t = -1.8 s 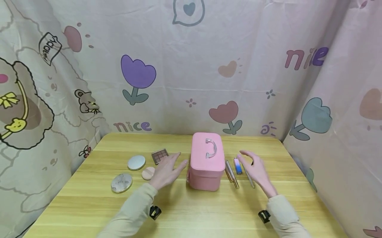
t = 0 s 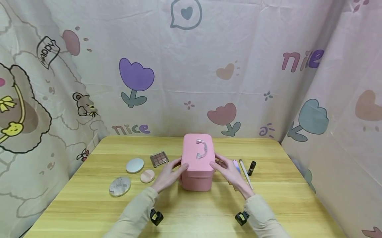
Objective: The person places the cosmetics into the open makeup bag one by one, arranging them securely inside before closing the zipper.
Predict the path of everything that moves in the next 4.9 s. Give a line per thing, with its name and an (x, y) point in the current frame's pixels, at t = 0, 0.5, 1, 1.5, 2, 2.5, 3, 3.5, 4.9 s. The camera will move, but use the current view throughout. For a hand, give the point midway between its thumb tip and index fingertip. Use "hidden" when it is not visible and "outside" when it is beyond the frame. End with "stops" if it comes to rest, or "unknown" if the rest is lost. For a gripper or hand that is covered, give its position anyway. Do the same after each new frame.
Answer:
pink makeup bag with silver handle: (198, 163) (196, 163) (196, 163) (197, 161) (199, 161) (199, 162) (201, 163) (202, 163) (205, 163)
left hand: (182, 161) (181, 161) (182, 159) (182, 154) (186, 151) (192, 149) (199, 147) (197, 148) (178, 163)
right hand: (209, 159) (207, 158) (210, 158) (215, 158) (216, 156) (216, 154) (216, 152) (224, 150) (238, 148)

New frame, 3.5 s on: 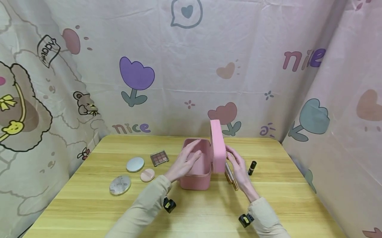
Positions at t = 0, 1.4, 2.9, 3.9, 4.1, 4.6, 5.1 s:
left hand: (197, 147) (178, 162) (178, 165) (153, 158) (154, 159) (153, 159) (155, 156)
right hand: (224, 150) (238, 148) (238, 151) stops

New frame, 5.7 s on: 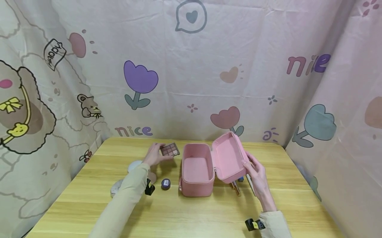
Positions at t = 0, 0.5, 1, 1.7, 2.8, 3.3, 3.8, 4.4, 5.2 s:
nine-color eyeshadow palette: (169, 151) (177, 145) (191, 147) (199, 151) (200, 154) (197, 165) stops
left hand: (164, 151) (171, 146) (186, 148) (195, 153) (196, 155) (197, 154) (188, 148) (160, 149) (134, 166)

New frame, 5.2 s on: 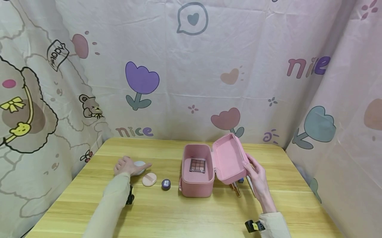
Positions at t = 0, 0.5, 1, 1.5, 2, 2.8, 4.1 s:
round white compact: (138, 167) (139, 166) (139, 165) (142, 160) (150, 153) (166, 147) (193, 148)
left hand: (134, 166) (134, 170) (133, 170) (137, 164) (146, 155) (162, 149) (189, 150)

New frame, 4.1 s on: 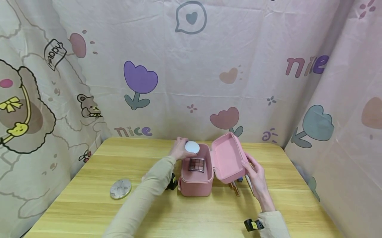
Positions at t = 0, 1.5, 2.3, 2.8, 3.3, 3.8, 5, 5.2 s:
round white compact: (192, 147) (199, 153) (198, 162) stops
left hand: (188, 149) (195, 155) (192, 149) (182, 149) (156, 160) (129, 173) (116, 191) (116, 191)

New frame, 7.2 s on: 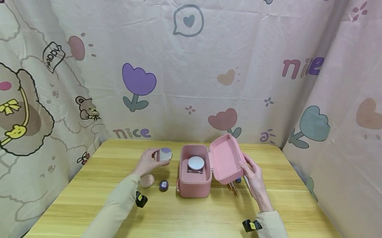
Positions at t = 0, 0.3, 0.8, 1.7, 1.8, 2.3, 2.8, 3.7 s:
round mirrored compact: (163, 155) (171, 153) (182, 151) (196, 154) (196, 154) (198, 156) (198, 160) (197, 162)
left hand: (161, 157) (169, 156) (178, 153) (193, 156) (193, 157) (195, 159) (196, 158) (192, 151)

